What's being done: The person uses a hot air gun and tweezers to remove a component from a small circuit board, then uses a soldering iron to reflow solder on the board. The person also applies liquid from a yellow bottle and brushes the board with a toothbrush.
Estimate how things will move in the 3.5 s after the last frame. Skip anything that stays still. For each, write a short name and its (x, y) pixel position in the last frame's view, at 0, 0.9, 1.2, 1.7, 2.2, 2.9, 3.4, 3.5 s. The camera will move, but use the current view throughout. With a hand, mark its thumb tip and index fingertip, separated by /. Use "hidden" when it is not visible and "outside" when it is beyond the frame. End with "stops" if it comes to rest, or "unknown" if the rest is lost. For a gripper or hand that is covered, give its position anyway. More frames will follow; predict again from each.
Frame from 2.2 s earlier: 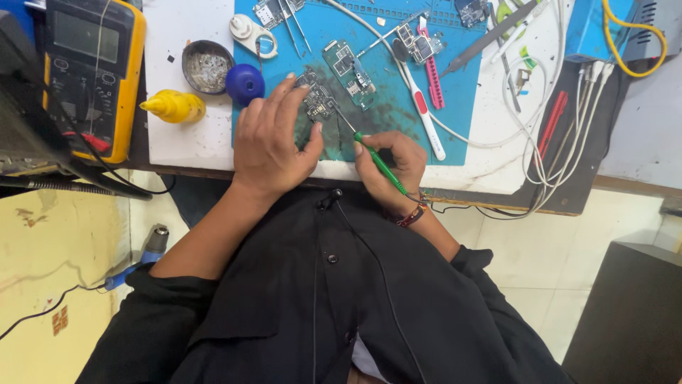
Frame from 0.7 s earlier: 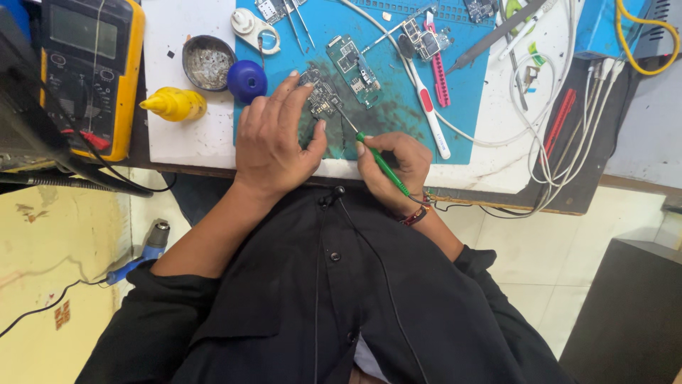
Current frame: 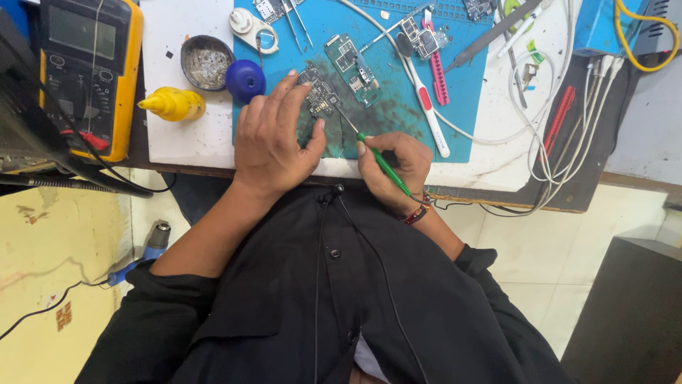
green soldering iron: (382, 162) (362, 147) (353, 139) (346, 144) (346, 158) (348, 165) (346, 158) (347, 153)
small dark circuit board: (318, 94) (295, 71) (284, 63) (278, 69) (280, 85) (280, 92) (275, 81) (275, 76)
left hand: (320, 123)/(307, 81) (301, 106)/(286, 59) (292, 99)/(275, 51) (286, 107)/(269, 59) (288, 119)/(271, 73) (286, 125)/(269, 80) (282, 116)/(264, 69) (281, 111)/(263, 64)
right hand: (363, 144)/(371, 142) (347, 132)/(354, 131) (339, 125)/(345, 122) (333, 129)/(341, 127) (334, 141)/(341, 139) (334, 144)/(341, 142) (335, 137)/(342, 134) (333, 133)/(340, 132)

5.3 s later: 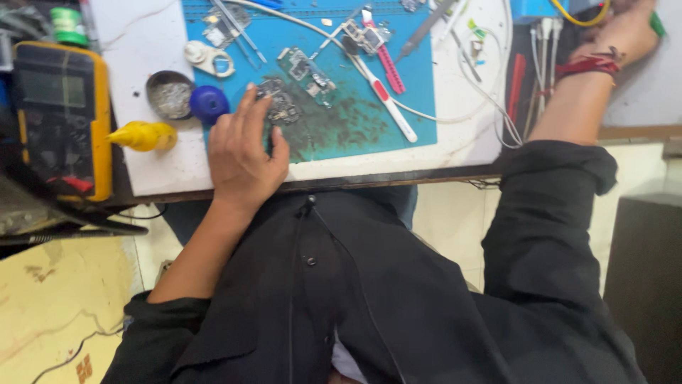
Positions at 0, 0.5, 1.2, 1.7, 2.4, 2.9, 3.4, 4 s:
green soldering iron: hidden outside (590, 3) stops
small dark circuit board: (278, 102) (263, 103) (248, 93) (237, 86) stops
round metal tin: (170, 96) (170, 96) (137, 83) (293, 73) (271, 128) (269, 126) (281, 119) (281, 119)
yellow squeeze bottle: (144, 137) (144, 137) (144, 137) (144, 137) (116, 55) (104, 36) stops
black hot air gun with yellow collar: (28, 175) (28, 175) (28, 175) (28, 175) (28, 175) (28, 175) outside (232, 96)
left hand: (283, 120)/(274, 78) (273, 128)/(260, 89) (275, 132)/(260, 93) (257, 154)/(243, 145) (153, 47)/(102, 19) (85, 123)/(8, 110) outside (268, 232)/(243, 226)

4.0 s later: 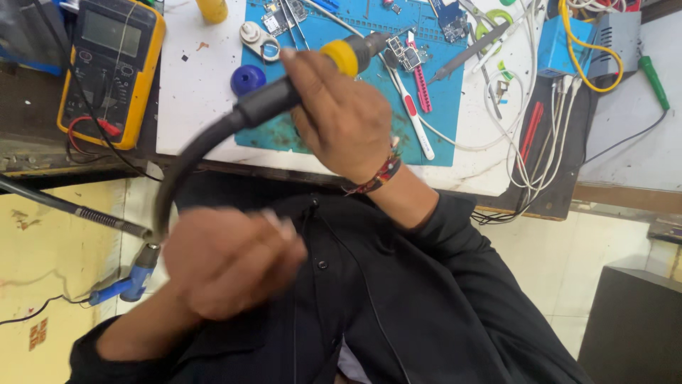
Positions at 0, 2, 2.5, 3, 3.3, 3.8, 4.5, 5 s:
black hot air gun with yellow collar: (293, 91) (232, 154) (237, 148) (238, 148) (240, 150) (241, 155) stops
metal tweezers: (292, 25) hidden (397, 71) (406, 139) (382, 154) (382, 151) (385, 147) (384, 143)
left hand: (298, 232)/(279, 220) (227, 135)/(230, 138) (233, 132)/(234, 134) (237, 135)/(237, 135) (239, 140)/(239, 139) (244, 148)/(243, 144) (249, 148)/(247, 144) (257, 151)/(252, 146)

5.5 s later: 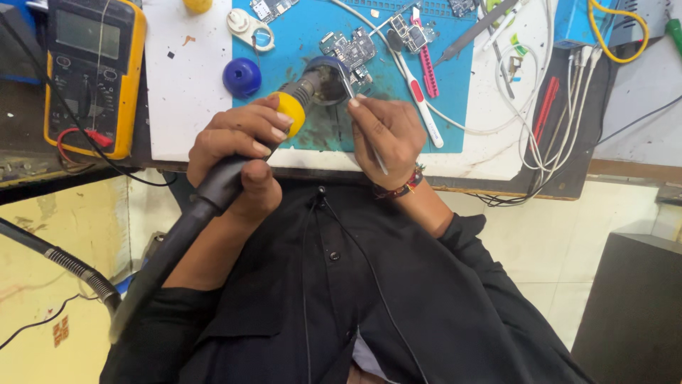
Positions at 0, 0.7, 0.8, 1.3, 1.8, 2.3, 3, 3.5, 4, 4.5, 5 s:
black hot air gun with yellow collar: (257, 147) (263, 148) (263, 149) (262, 151) (267, 156) (260, 160) (250, 158) (246, 160) (254, 151) stops
left hand: (263, 177)/(254, 141) (272, 194)/(258, 146) (273, 194)/(258, 146) (272, 196)/(258, 148) (275, 197)/(266, 151) (268, 200)/(260, 156) (254, 198)/(246, 154) (249, 197)/(241, 154) (262, 194)/(251, 145) stops

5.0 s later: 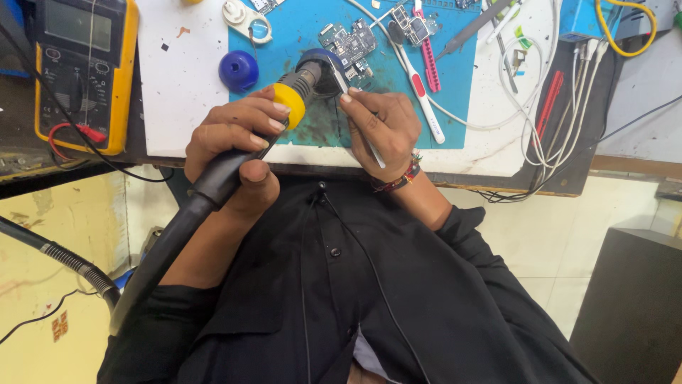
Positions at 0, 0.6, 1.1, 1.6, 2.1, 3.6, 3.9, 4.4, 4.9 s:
black hot air gun with yellow collar: (255, 140) (255, 139) (249, 141) (243, 141) stops
left hand: (262, 182)/(252, 135) (264, 181)/(254, 135) (255, 184)/(246, 136) (250, 181)/(240, 136) (249, 181)/(237, 139) (254, 176)/(241, 134) stops

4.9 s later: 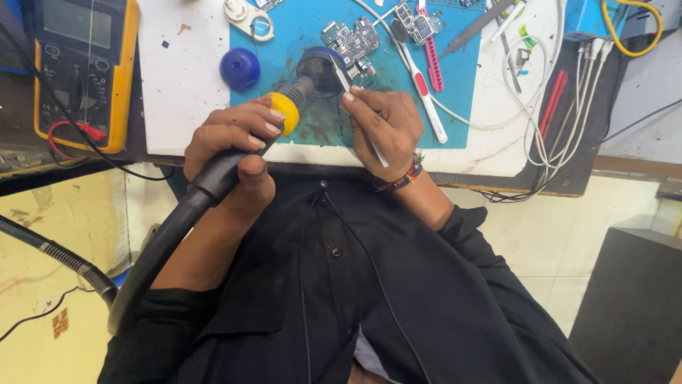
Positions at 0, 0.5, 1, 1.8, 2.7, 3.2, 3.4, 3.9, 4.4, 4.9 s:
black hot air gun with yellow collar: (250, 145) (250, 144) (252, 142) (257, 146) (264, 152) (249, 139) (249, 141) (261, 146) stops
left hand: (263, 174)/(251, 137) (262, 172)/(250, 135) (262, 171)/(253, 134) (269, 174)/(258, 138) (277, 179)/(267, 144) (258, 176)/(244, 133) (262, 182)/(248, 136) (278, 190)/(260, 143) (288, 193)/(273, 148) (288, 199)/(268, 153)

